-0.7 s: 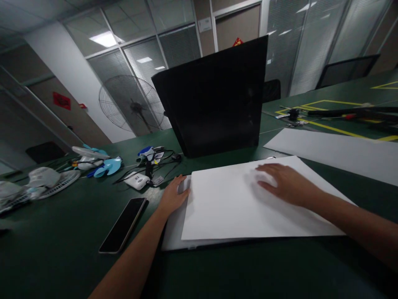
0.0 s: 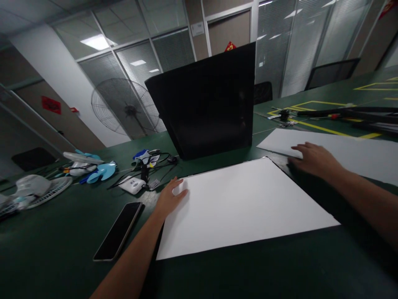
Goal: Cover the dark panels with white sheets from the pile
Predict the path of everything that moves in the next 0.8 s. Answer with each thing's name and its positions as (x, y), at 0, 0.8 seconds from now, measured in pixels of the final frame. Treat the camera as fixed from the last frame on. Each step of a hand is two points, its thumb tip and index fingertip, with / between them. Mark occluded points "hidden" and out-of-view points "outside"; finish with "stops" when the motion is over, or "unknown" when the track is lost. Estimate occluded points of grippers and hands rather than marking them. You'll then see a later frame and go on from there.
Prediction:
translucent grey-white sheet: (336, 151) (291, 180)
left hand: (186, 190)/(182, 181) (180, 184)/(181, 181)
right hand: (289, 157)/(293, 149) (255, 202)/(250, 200)

